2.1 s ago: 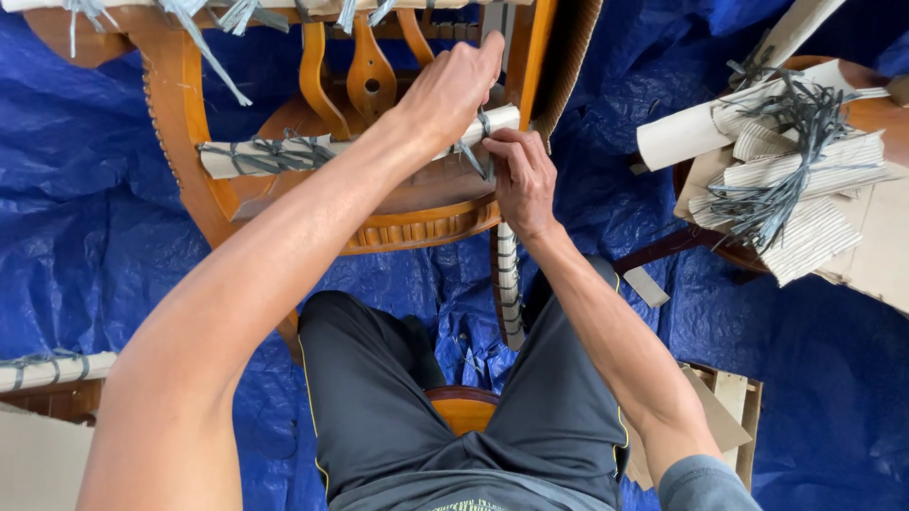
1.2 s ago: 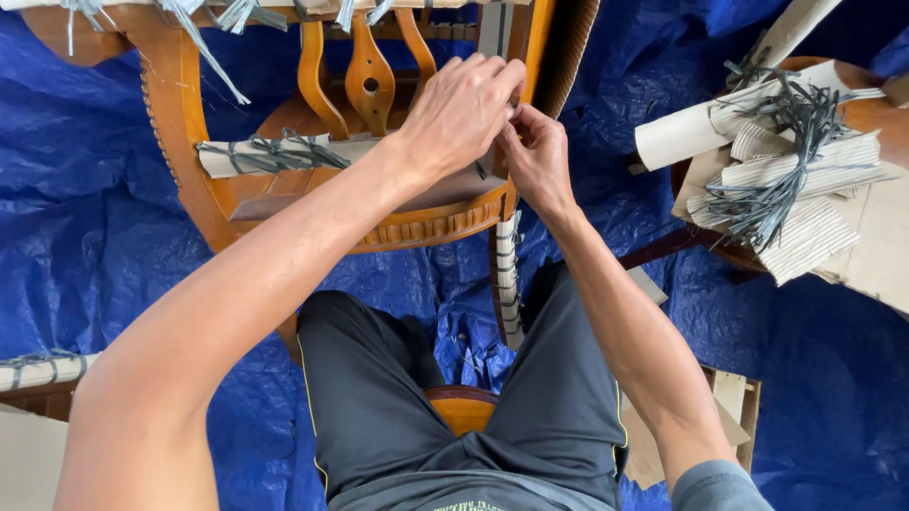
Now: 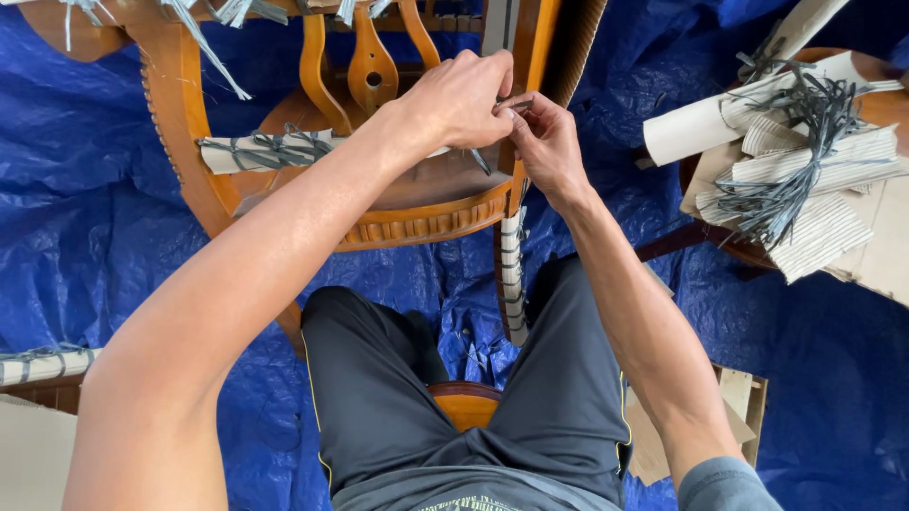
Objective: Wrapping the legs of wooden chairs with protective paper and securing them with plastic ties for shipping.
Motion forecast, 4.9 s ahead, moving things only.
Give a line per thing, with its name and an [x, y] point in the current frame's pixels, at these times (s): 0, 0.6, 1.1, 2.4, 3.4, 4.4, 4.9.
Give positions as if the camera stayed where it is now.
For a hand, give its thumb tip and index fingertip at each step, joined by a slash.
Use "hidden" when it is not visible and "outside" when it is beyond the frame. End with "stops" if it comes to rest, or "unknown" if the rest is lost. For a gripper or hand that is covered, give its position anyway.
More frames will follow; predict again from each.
gray plastic tie: [506, 108] [504, 106] [498, 116] [497, 116] [493, 118] [514, 142] [514, 142]
left hand: [491, 115]/[492, 92] [485, 101]/[483, 105] [485, 100]/[487, 100] [490, 108]/[486, 104] [481, 117]/[478, 111] [486, 234]/[494, 212] [439, 352]/[434, 335]
right hand: [503, 109]/[494, 112] [505, 102]/[516, 113] [499, 123]/[502, 113] [499, 121]/[511, 120] [502, 106]/[497, 107] [672, 191]/[669, 191] [780, 155]/[833, 152]

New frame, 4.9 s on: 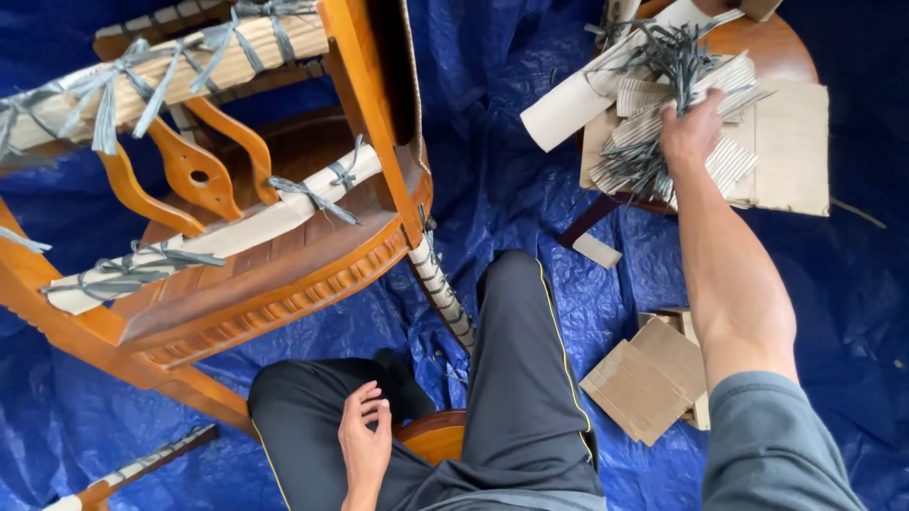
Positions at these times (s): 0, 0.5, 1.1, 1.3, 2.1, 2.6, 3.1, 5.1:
bundle of gray plastic ties: [673, 111] [565, 257] outside outside outside outside [479, 493] hidden
left hand: [383, 401]/[374, 384] [434, 366]/[431, 349] [383, 412]/[389, 397] [379, 432]/[383, 422] [342, 508]/[350, 492] [348, 469]/[351, 457] [400, 443]/[401, 434] [423, 428]/[421, 417]
right hand: [668, 105]/[715, 90] [582, 243]/[586, 225] [442, 432]/[442, 401] [442, 452]/[441, 420] outside/[441, 479] [473, 461]/[474, 435] [484, 417]/[476, 413] unknown

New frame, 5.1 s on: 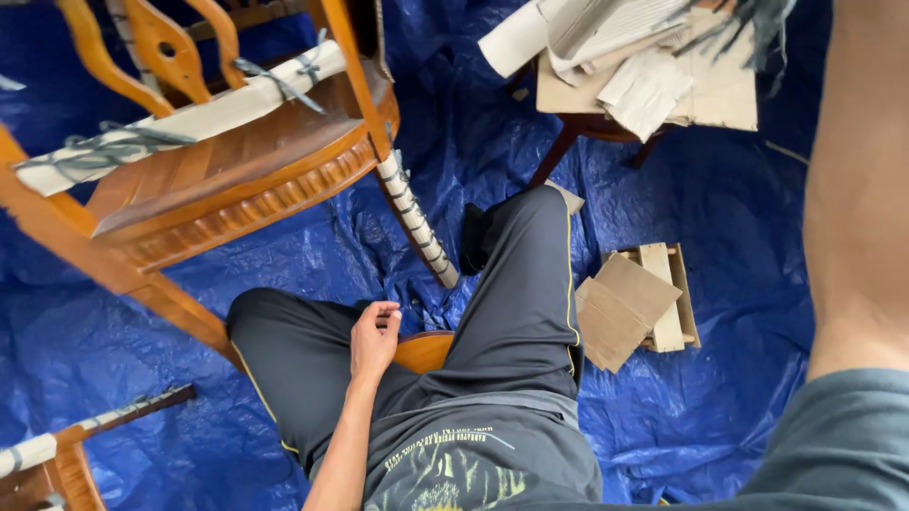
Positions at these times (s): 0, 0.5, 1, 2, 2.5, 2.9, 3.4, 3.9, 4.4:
bundle of gray plastic ties: hidden [491, 164] [613, 243] [539, 258] [534, 263] [515, 261] [506, 267] [480, 308] [493, 280]
long corrugated paper sleeve: hidden [418, 276] [218, 440] [255, 455] [276, 439] [292, 424] [405, 316] [427, 321] [451, 281]
left hand: [396, 311]/[394, 304] [427, 353]/[364, 313] [255, 439]/[237, 424] [261, 461]/[266, 417] [279, 443]/[286, 404] [298, 430]/[300, 392] [393, 335]/[401, 299] [426, 330]/[423, 302] [390, 365]/[390, 341]

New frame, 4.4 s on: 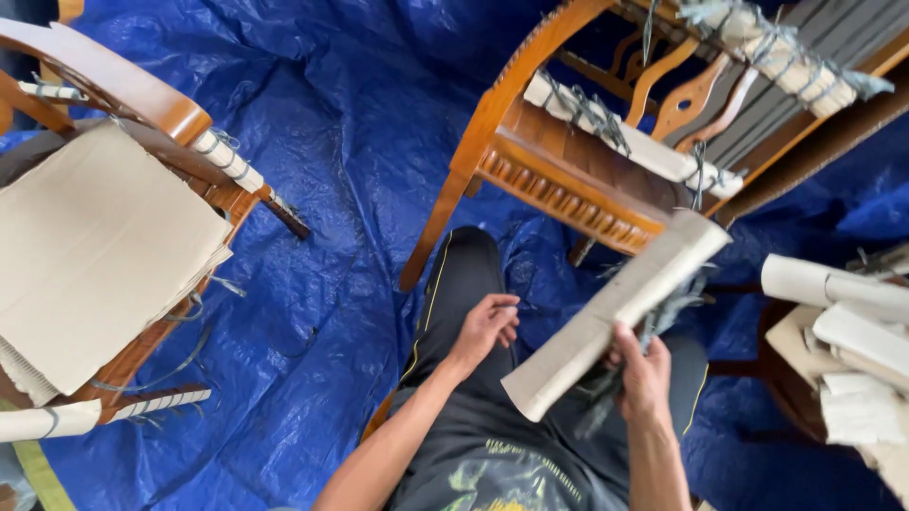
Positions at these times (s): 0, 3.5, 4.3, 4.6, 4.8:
bundle of gray plastic ties: [642, 341] [427, 217] [353, 137] [361, 132] [368, 195]
long corrugated paper sleeve: [615, 315] [407, 206] [319, 119] [259, 96] [232, 91]
left hand: [512, 314]/[518, 305] outside [310, 131]/[305, 127] [252, 109]/[250, 108] [232, 101]/[230, 105]
right hand: [621, 328]/[620, 334] [403, 221]/[404, 230] [309, 141]/[305, 148] [342, 125]/[336, 130] [347, 188]/[354, 206]

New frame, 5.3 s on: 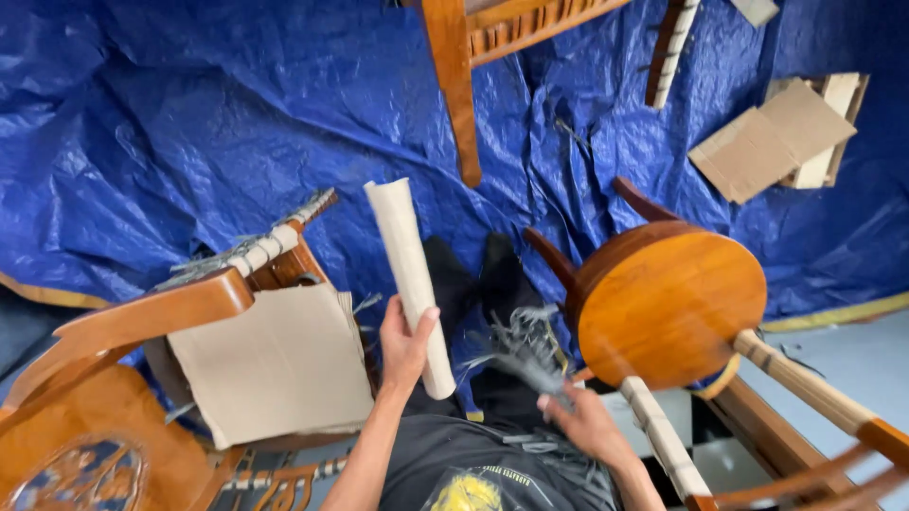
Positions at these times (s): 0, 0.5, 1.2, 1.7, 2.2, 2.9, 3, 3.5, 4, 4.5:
bundle of gray plastic ties: [540, 380] [529, 183] [487, 219] [489, 233] [485, 233] [505, 217] [510, 215] [508, 198] [497, 212] [500, 212]
long corrugated paper sleeve: [412, 288] [438, 187] [450, 219] [453, 219] [450, 233] [452, 241] [451, 242] [452, 230] stops
left hand: [433, 306]/[421, 292] [457, 222]/[426, 204] [471, 241]/[440, 233] [474, 242]/[436, 222] [445, 235]/[429, 215] [463, 227]/[432, 221] [461, 228]/[431, 220] [470, 217]/[454, 211] [469, 214]/[454, 202] [469, 214]/[456, 203]
right hand: [535, 406]/[538, 400] [509, 192]/[509, 191] [472, 236]/[471, 228] [474, 249]/[479, 240] [471, 251]/[475, 242] [493, 225]/[494, 219] [503, 220]/[500, 213] [497, 204]/[496, 199] [499, 224]/[502, 219] [502, 221]/[511, 215]

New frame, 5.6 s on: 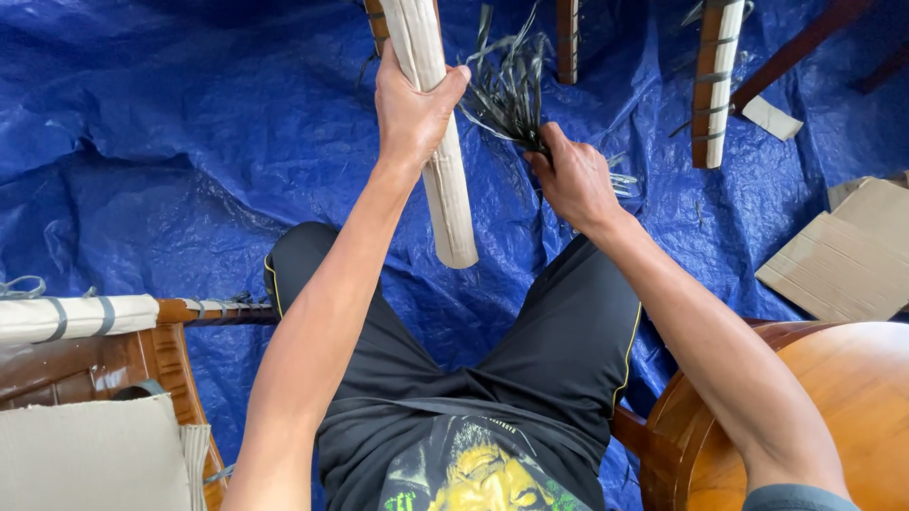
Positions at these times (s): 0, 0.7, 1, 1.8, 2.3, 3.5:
bundle of gray plastic ties: [523, 121] [501, 110] [501, 110] [482, 254] stops
long corrugated paper sleeve: [433, 121] [435, 121] [436, 124] [435, 126] [438, 125] [454, 121]
gray plastic tie: hidden hidden hidden [509, 145] [535, 110] [541, 115]
left hand: [458, 71]/[429, 49] [467, 73]/[440, 56] [468, 75]/[441, 60] [466, 84]/[435, 70] [482, 71]/[422, 58] [461, 62]/[402, 22]
right hand: [530, 153]/[542, 139] [509, 146]/[520, 134] [504, 147]/[520, 137] [525, 138]/[524, 150] [514, 78]/[505, 103] [433, 23]/[453, 46]

